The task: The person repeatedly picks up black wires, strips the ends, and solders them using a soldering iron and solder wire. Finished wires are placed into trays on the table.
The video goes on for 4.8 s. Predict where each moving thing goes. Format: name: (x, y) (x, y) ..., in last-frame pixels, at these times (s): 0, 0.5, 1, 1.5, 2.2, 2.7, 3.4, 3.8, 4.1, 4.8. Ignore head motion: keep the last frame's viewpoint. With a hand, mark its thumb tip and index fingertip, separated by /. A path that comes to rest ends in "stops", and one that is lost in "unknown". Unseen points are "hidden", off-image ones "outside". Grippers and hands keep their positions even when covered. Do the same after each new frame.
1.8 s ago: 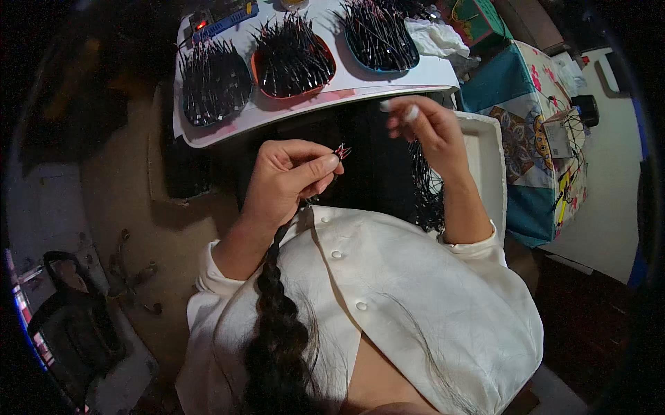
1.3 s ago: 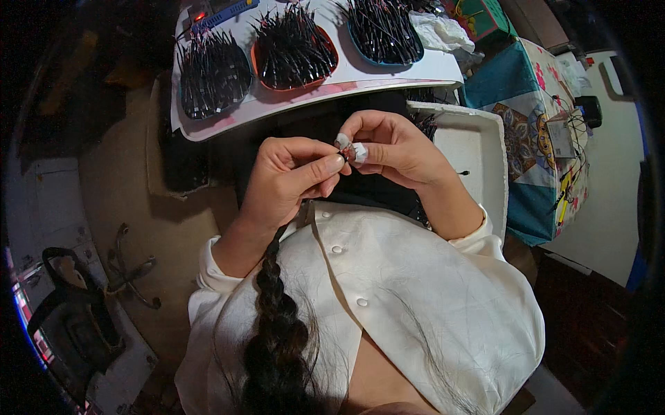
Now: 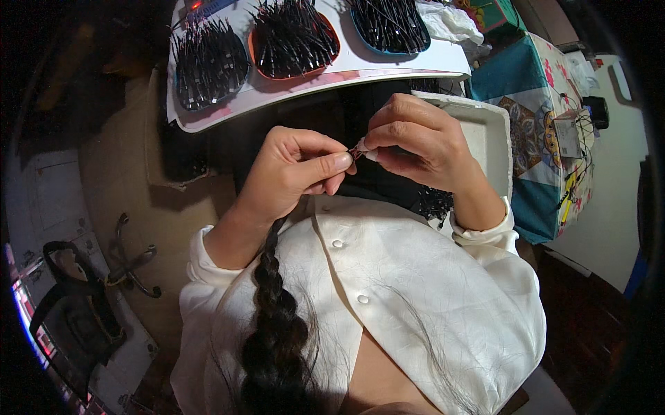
black multi-head cable with stripped ends: (354, 154) (353, 147) (347, 149) (345, 154) (342, 166) (336, 159) (345, 173) (348, 156) (348, 144) (361, 149)
left hand: (346, 157)/(352, 165) (341, 155)/(346, 142) (341, 158)/(343, 150) (337, 162)/(344, 155) (331, 170)/(340, 164) (321, 163)/(334, 154) (330, 170)/(344, 168) (338, 162)/(341, 149) (333, 142)/(345, 137) (340, 144)/(358, 144)
right hand: (374, 154)/(371, 143) (366, 146)/(362, 147) (363, 155)/(368, 140) (365, 161)/(366, 144) (362, 163)/(362, 150) (357, 161)/(357, 141) (365, 177)/(367, 163) (362, 149)/(354, 136) (368, 148)/(372, 132) (378, 151)/(381, 137)

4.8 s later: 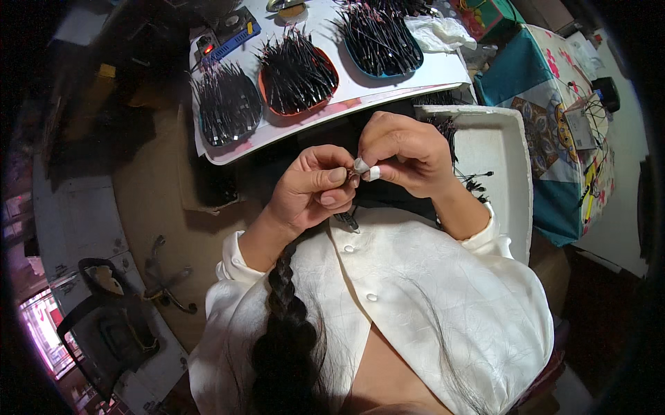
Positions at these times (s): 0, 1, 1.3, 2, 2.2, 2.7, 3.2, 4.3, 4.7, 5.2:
black multi-head cable with stripped ends: (351, 174) (337, 130) (276, 4) (284, 17) (287, 16) (280, 14) (284, 19) (224, 32) stops
left hand: (333, 172)/(348, 170) (327, 132)/(331, 129) (274, 11)/(273, 16) (282, 20)/(280, 17) (284, 19)/(282, 16) (278, 19)/(277, 16) (283, 19)/(280, 16) (221, 30)/(218, 30) stops
right hand: (367, 174)/(367, 162) (354, 130)/(347, 117) (328, 137)/(319, 134) (331, 183)/(326, 181) (332, 187)/(328, 183) (332, 181)/(332, 177) stops

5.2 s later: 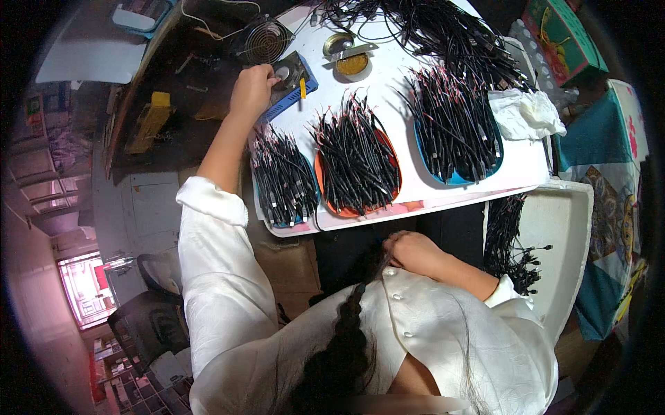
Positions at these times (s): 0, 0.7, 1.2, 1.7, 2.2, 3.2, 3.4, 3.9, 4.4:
black multi-head cable with stripped ends: (279, 79) outside (510, 376) (512, 358) (458, 371) (404, 339) (401, 338) (403, 346) (408, 336)
left hand: (278, 79)/(270, 79) outside (499, 374)/(514, 377) (497, 363)/(512, 357) (447, 366)/(459, 367) (392, 340)/(407, 332) (388, 339)/(404, 331) (393, 345)/(406, 336) (397, 334)/(409, 329)
right hand: (392, 257)/(393, 251) (379, 317)/(374, 295) (459, 323)/(458, 314) (458, 320)/(463, 305) (465, 380)/(477, 379) (490, 334)/(492, 327) (451, 337)/(456, 345) (423, 347)/(422, 359) (439, 334)/(435, 338)

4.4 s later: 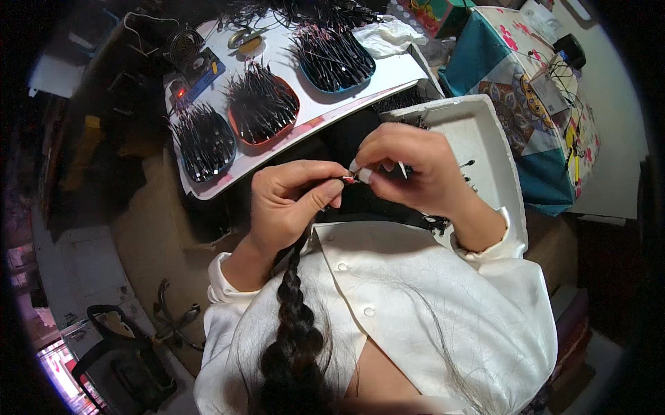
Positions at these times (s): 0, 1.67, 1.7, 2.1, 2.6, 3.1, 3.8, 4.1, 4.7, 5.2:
black multi-head cable with stripped ends: (345, 179) (318, 162) (317, 162) (297, 140) (219, 81) (220, 84) (186, 87) (176, 103) stops
left hand: (334, 186)/(343, 173) (307, 170)/(304, 158) (307, 169)/(304, 158) (283, 145)/(278, 132) (236, 49)/(235, 54) (237, 56)/(235, 59) (196, 58)/(195, 62) (182, 74)/(183, 78) stops
right hand: (374, 166)/(368, 155) (339, 153)/(328, 148) (337, 155)/(326, 150) (319, 132)/(307, 131) (313, 156)/(310, 158) (318, 155)/(313, 155) (322, 160)/(318, 159) (321, 165)/(317, 163) stops

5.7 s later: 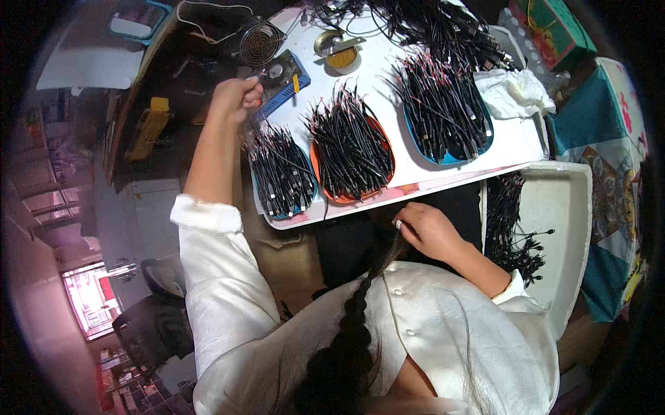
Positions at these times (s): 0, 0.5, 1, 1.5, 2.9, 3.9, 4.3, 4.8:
black multi-head cable with stripped ends: (250, 114) (250, 288) (339, 380) (562, 312) hidden hidden hidden hidden
short black cable with silver plug: hidden hidden hidden hidden (260, 159) (282, 198) (331, 240) (356, 248)
short black cable with stripped end: hidden hidden hidden hidden hidden (346, 143) (343, 232) (359, 248)
left hand: (255, 78)/(255, 83) (212, 257)/(202, 241) (331, 388)/(292, 365) (393, 245)/(397, 225) (258, 156)/(258, 159) (287, 195)/(294, 189) (319, 224)/(327, 216) (350, 256)/(358, 246)
right hand: (404, 227)/(403, 221) (399, 250)/(396, 243) (387, 322)/(385, 296) (581, 285)/(576, 274) (429, 211)/(441, 212) (347, 151)/(357, 149) (361, 245)/(365, 240) (376, 244)/(374, 229)

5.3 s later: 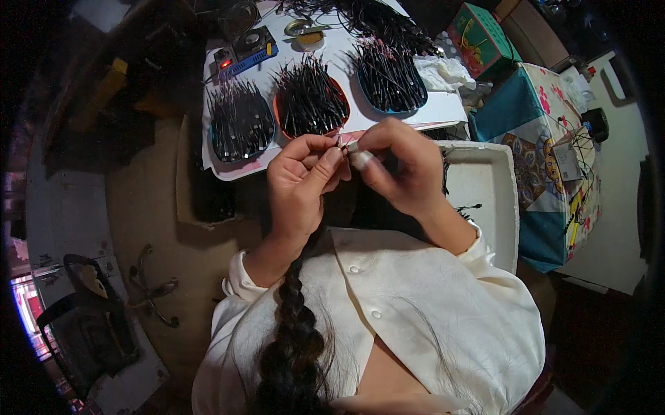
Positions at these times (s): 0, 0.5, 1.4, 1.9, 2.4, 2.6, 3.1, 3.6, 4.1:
short black cable with silver plug: (341, 148) (348, 158) (355, 177) (362, 166) (336, 146) (340, 133) (354, 146) (367, 145) (374, 157)
short black cable with stripped end: (344, 149) (353, 159) (358, 177) (363, 167) (339, 148) (343, 135) (356, 149) (369, 146) (375, 157)
short black cable with stripped end: hidden hidden hidden hidden (396, 83) (402, 87) (357, 145) (372, 146) (376, 158)
left hand: (334, 153)/(337, 144) (340, 161)/(344, 163) (350, 182)/(356, 173) (355, 170)/(363, 168) (335, 125)/(345, 122) (336, 111)/(346, 109) (352, 129)/(360, 121) (360, 149)/(372, 139) (372, 164)/(381, 166)
right hand: (362, 156)/(364, 146) (371, 149)/(367, 139) (370, 164)/(365, 165) (373, 155)/(365, 156) (396, 87)/(400, 83) (395, 89)/(401, 85) (377, 145)/(382, 134) (385, 139)/(379, 133) (388, 147)/(376, 150)

